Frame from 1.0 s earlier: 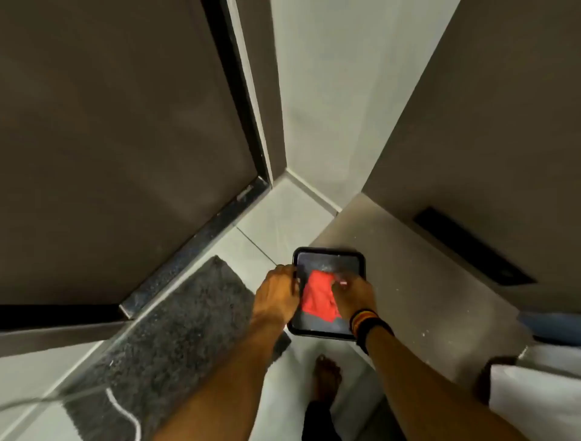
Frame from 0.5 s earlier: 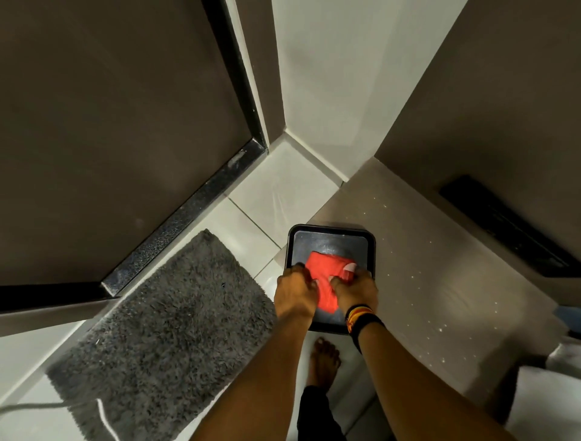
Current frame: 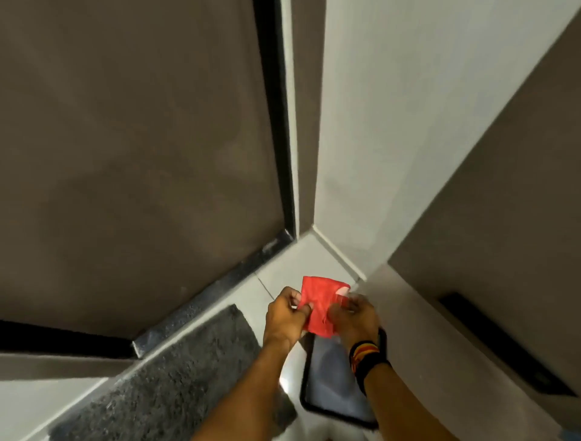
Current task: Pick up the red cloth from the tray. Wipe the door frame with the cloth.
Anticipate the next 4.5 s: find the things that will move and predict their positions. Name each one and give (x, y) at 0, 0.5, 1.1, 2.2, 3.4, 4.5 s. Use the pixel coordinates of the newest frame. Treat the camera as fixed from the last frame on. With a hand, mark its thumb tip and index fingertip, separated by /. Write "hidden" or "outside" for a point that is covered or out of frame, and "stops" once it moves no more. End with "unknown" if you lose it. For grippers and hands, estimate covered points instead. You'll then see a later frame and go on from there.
red cloth: (322, 305) outside hidden hidden hidden hidden
right hand: (333, 305)/(336, 304) outside unknown

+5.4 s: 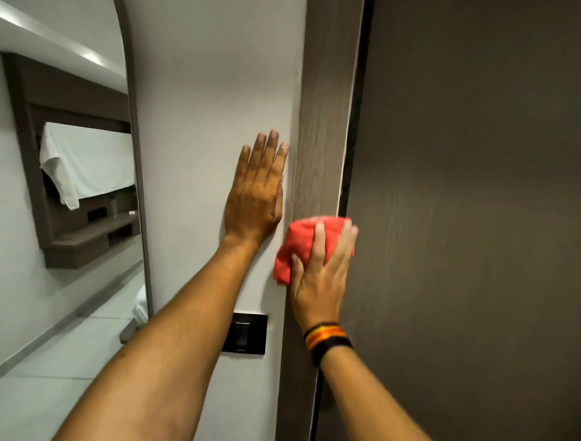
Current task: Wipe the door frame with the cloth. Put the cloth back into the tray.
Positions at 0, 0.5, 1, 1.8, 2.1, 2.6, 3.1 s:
red cloth: (312, 247) (306, 303) (320, 141) (472, 290) outside outside outside
left hand: (272, 177)/(278, 140) (271, 179)/(277, 143) (272, 175)/(275, 139) (443, 272)/(447, 269) outside outside outside
right hand: (295, 252)/(321, 223) (291, 304)/(318, 274) (303, 139)/(335, 109) (478, 306)/(479, 293) outside outside outside

